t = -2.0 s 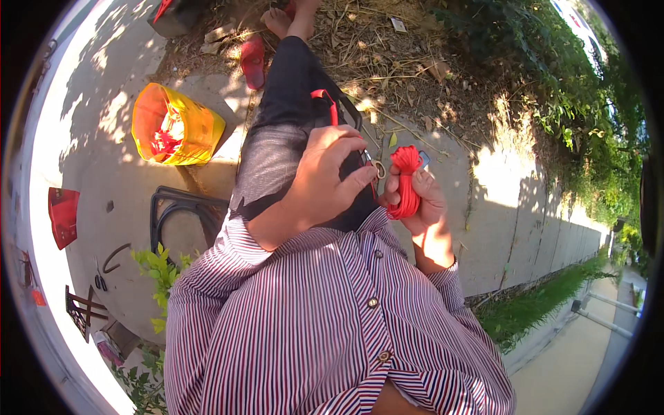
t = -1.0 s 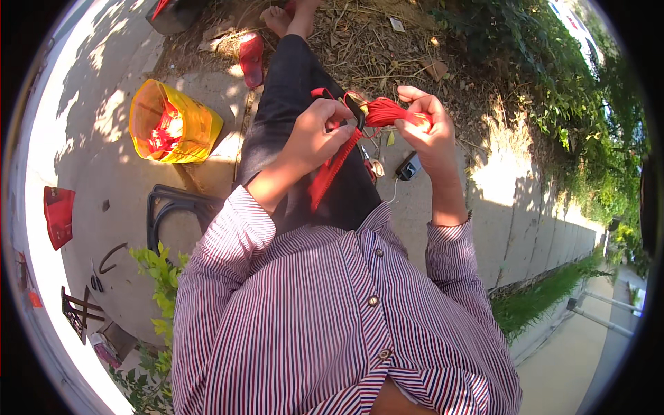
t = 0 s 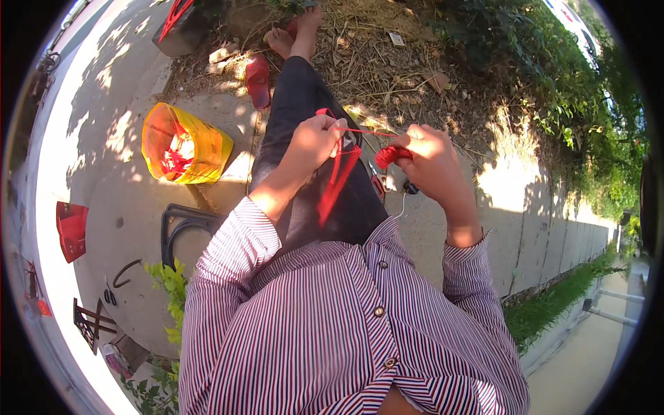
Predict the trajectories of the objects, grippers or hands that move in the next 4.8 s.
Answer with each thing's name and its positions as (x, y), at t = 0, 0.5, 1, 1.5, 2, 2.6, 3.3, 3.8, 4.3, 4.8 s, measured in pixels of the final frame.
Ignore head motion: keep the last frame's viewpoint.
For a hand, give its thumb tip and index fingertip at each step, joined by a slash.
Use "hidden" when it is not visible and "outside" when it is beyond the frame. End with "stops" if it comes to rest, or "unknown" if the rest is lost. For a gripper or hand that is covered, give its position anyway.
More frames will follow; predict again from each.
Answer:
bundle of red cord: (392, 157) (368, 126) (453, 216) (383, 165) (366, 141) (420, 120) (472, 261) (346, 152) (401, 118) (519, 200)
left hand: (341, 120)/(345, 132) (345, 115)/(349, 129) (354, 133)/(350, 145) (388, 181)/(391, 156) (348, 138)/(347, 131) (363, 153)/(358, 145) (372, 153)/(371, 130) (335, 124)/(332, 138) (351, 121)/(352, 133) (338, 119)/(357, 140)
right hand: (391, 164)/(388, 147) (374, 137)/(375, 117) (471, 198)/(458, 181) (395, 175)/(372, 165) (379, 145)/(373, 131) (433, 125)/(427, 106) (487, 260)/(473, 230) (355, 147)/(355, 133) (424, 112)/(414, 99) (532, 192)/(521, 182)

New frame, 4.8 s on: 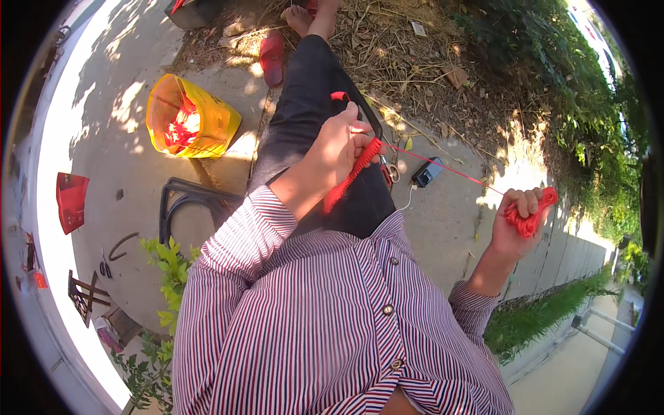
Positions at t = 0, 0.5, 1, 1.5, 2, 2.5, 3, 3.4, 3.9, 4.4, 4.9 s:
bundle of red cord: (529, 212) (451, 162) (419, 122) (394, 141) (476, 185) (458, 276) (385, 142) (373, 127) (433, 234) (386, 170) (365, 137)
black frame partly wrapped in red cord: (358, 143) (360, 151) (350, 145) (370, 150) (368, 146) (349, 133) (352, 127) (350, 122) (353, 134) (353, 124) (355, 130)
left hand: (355, 105)/(372, 130) (397, 120)/(390, 117) (422, 141)/(425, 119) (376, 138)/(381, 119) (385, 155)/(386, 154) (362, 151)/(362, 142) (350, 115)/(351, 126) (360, 103)/(359, 117) (347, 107)/(357, 132) (385, 173)/(386, 149) (342, 132)/(349, 127)
right hand: (543, 205)/(533, 194) (466, 155)/(449, 147) (444, 152)/(422, 140) (390, 147)/(397, 138) (500, 179)/(485, 155) (463, 291)/(465, 238) (385, 151)/(381, 138) (377, 133)/(381, 112) (459, 206)/(438, 200) (406, 153)/(384, 154) (363, 145)/(363, 132)

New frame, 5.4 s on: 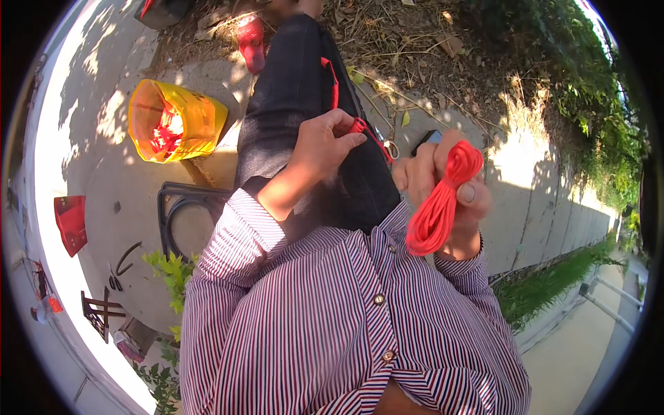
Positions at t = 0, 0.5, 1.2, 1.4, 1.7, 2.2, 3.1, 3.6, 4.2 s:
bundle of red cord: (444, 197) (448, 171) (392, 96) (500, 120) (520, 185) (344, 121) (395, 243) (413, 126) (351, 110)
left hand: (361, 138)/(354, 128) (358, 103)/(358, 95) (355, 79)/(355, 97) (349, 86)/(347, 111) (345, 89)/(346, 112) (351, 122)/(359, 98) (364, 136)/(356, 128) (344, 94)/(345, 92) (340, 81)/(339, 96)
right hand: (459, 191)/(439, 172) (444, 197)/(461, 159) (406, 95)/(405, 77) (502, 122)/(491, 98) (523, 182)/(512, 163) (385, 129)/(368, 127) (402, 260)/(405, 210) (405, 147)/(411, 121) (353, 120)/(355, 95)

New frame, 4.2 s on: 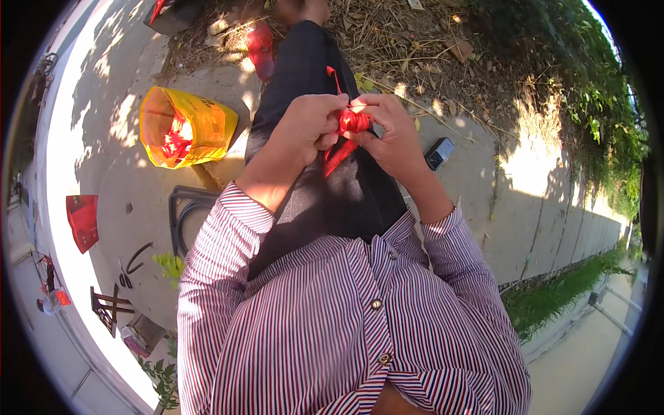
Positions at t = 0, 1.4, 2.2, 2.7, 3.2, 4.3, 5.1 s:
bundle of red cord: (354, 121) (261, 78) (391, 127) (447, 370) (412, 161) (487, 201) (352, 124)
left hand: (341, 92)/(341, 108) (225, 55)/(250, 49) (353, 132)/(351, 121) (369, 158)/(365, 150) (342, 109)/(351, 117) (344, 108)/(347, 127) (331, 119)/(342, 109)
right hand: (356, 131)/(357, 106) (389, 159)/(363, 144) (394, 137)/(397, 116) (489, 372)/(478, 343) (419, 168)/(419, 158) (505, 192)/(482, 190) (369, 131)/(369, 117)

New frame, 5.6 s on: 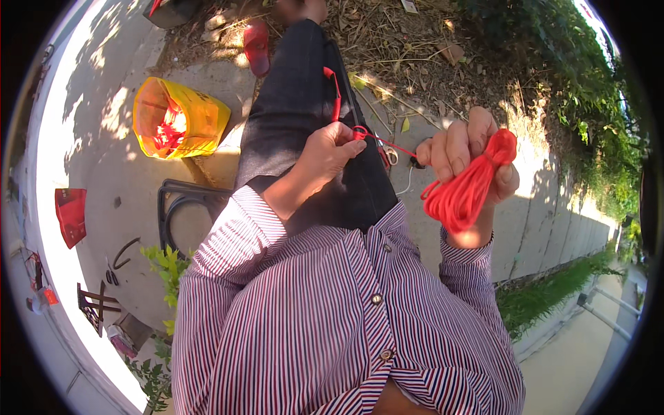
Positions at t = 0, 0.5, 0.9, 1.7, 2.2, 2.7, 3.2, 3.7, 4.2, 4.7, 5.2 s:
bundle of red cord: (472, 185) (469, 238) (362, 133) (466, 196) (396, 184) (350, 140) (529, 228) (618, 286) (406, 149) (398, 140) (358, 125)
left hand: (363, 146)/(358, 142) (371, 133)/(366, 117) (342, 122)/(338, 137) (332, 105)/(344, 131) (388, 185)/(391, 161) (328, 131)/(333, 125) (363, 155)/(355, 156) (367, 156)/(356, 154) (369, 156)/(357, 155) (343, 103)/(348, 108) (342, 98)/(342, 111)
right hand: (497, 162)/(470, 141) (466, 244)/(461, 203) (355, 140)/(354, 128) (500, 181)/(468, 179) (424, 162)/(394, 163) (358, 136)/(360, 120) (560, 211)/(527, 191) unknown

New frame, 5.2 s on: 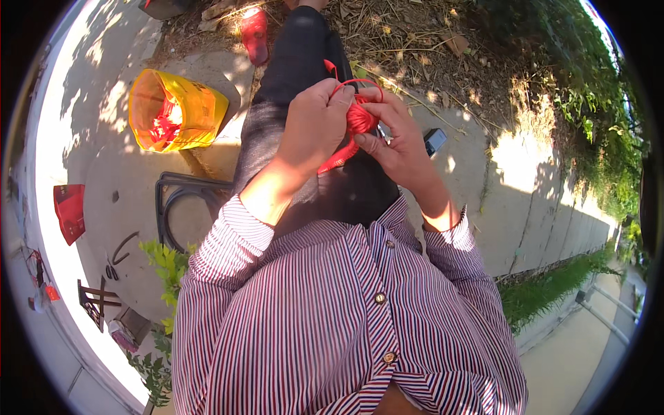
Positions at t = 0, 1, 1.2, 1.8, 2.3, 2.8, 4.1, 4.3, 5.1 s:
bundle of red cord: (360, 116) (410, 175) (349, 119) (415, 121) (401, 159) (436, 166) (348, 135) (357, 131) (488, 161)
black frame partly wrapped in red cord: (343, 117) (345, 112) (345, 112) (348, 114) (359, 120) (355, 121) stops
left hand: (343, 88)/(343, 102) (384, 166)/(391, 144) (353, 121)/(361, 99) (341, 110)/(334, 86) (366, 149)/(349, 108) (364, 143)/(360, 102) (337, 117)/(330, 129) (350, 100)/(342, 123) (359, 141)/(357, 138)
right hand: (367, 130)/(373, 97) (440, 149)/(408, 154) (407, 125)/(374, 129) (427, 122)/(427, 108) (403, 155)/(400, 148) (417, 184)/(413, 163) (361, 145)/(362, 132) (369, 144)/(371, 127) (496, 162)/(479, 161)

